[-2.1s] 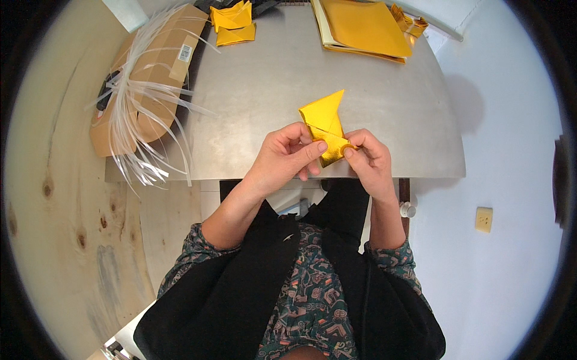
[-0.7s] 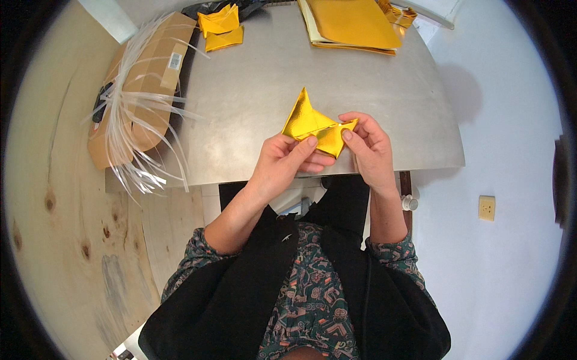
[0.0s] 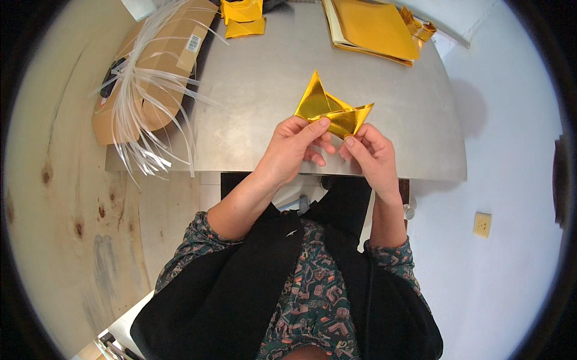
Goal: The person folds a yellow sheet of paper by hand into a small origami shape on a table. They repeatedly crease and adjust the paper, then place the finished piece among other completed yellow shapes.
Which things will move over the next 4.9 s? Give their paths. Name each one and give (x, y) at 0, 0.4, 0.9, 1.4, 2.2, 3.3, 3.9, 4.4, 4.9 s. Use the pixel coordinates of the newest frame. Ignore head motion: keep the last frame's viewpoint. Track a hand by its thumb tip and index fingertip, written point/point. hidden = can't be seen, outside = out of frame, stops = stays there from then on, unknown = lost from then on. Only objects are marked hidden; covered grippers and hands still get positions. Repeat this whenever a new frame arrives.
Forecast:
folded gold paper origami: (332, 110) (330, 113) (330, 113) (335, 120) (339, 132) (338, 116) (335, 114) (335, 116) (334, 128)
left hand: (321, 119)/(327, 127) (323, 121)/(329, 129) (321, 124)/(329, 128) (324, 128)/(331, 134) (330, 136)/(332, 149) (325, 123)/(330, 131) (323, 120)/(329, 130) (326, 122)/(331, 134) (314, 118)/(334, 141)
right hand: (346, 139)/(348, 143) (347, 140)/(349, 144) (349, 138)/(349, 144) (352, 136)/(349, 138) (371, 125)/(371, 141) (350, 139)/(348, 143) (349, 144)/(354, 152) (362, 139)/(368, 139) (334, 147)/(339, 130)

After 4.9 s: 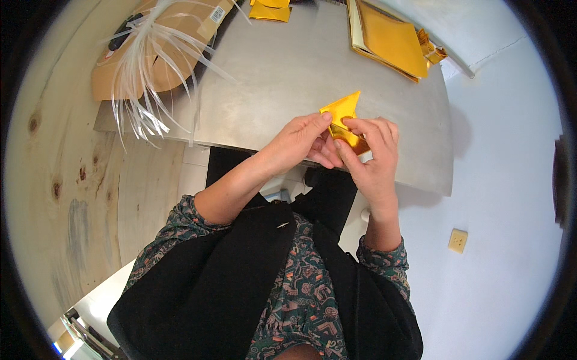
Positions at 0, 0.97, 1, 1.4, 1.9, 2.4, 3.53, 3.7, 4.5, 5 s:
folded gold paper origami: (343, 124) (340, 128) (340, 130) (331, 118) (319, 108) (320, 110) (319, 112) (316, 112) (328, 109) (329, 110)
left hand: (327, 111)/(339, 136) (326, 109)/(331, 134) (328, 112)/(332, 136) (333, 128)/(329, 111) (302, 144)/(309, 111) (314, 166)/(315, 118) (304, 149)/(312, 115) (306, 150)/(310, 116) (308, 124)/(317, 109) (307, 125)/(319, 105)
right hand: (340, 142)/(349, 127) (350, 142)/(355, 127) (347, 144)/(352, 127) (358, 132)/(364, 119) (336, 133)/(334, 106) (327, 136)/(329, 108) (320, 129)/(318, 106) (320, 126)/(320, 104) (335, 114)/(331, 96) (343, 136)/(338, 114)

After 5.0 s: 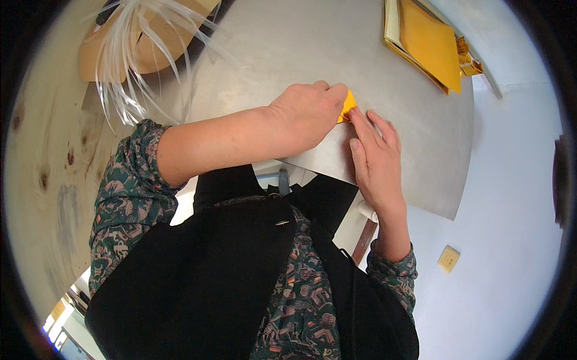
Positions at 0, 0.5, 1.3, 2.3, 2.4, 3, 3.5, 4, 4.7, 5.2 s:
folded gold paper origami: (343, 108) (344, 109) (331, 111) (324, 112) (324, 111) (325, 112) (324, 114) (324, 114) (343, 143) (356, 146)
left hand: (314, 120)/(333, 99) (316, 116)/(338, 91) (310, 119)/(339, 96) (293, 132)/(302, 107) (289, 132)/(300, 108) (291, 136)/(307, 117) (296, 154)/(315, 132) (295, 172)/(323, 149) (325, 129)/(334, 128) (331, 148)/(331, 133)
right hand: (353, 142)/(353, 114) (365, 154)/(367, 129) (331, 153)/(330, 124) (322, 131)/(334, 99) (317, 133)/(333, 99) (327, 127)/(330, 99) (328, 129)/(331, 99) (329, 128)/(331, 99) (350, 130)/(339, 127) (361, 194)/(358, 190)

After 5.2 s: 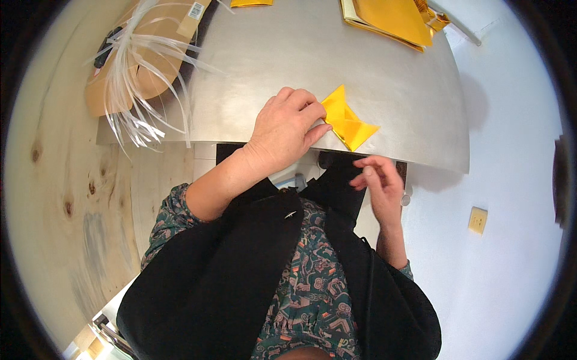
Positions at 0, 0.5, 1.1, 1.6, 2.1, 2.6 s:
folded gold paper origami: (346, 121) (352, 122) (347, 53) (279, 1) outside (271, 1)
left hand: (324, 128)/(320, 115) (333, 125)/(328, 100) (319, 48)/(319, 39) (234, 3)/(232, 0) (248, 4)/(243, 3) (247, 5)/(249, 3)
right hand: (366, 167)/(362, 164) (376, 156)/(380, 145) (369, 63)/(363, 65) outside/(293, 7) outside/(285, 4) outside

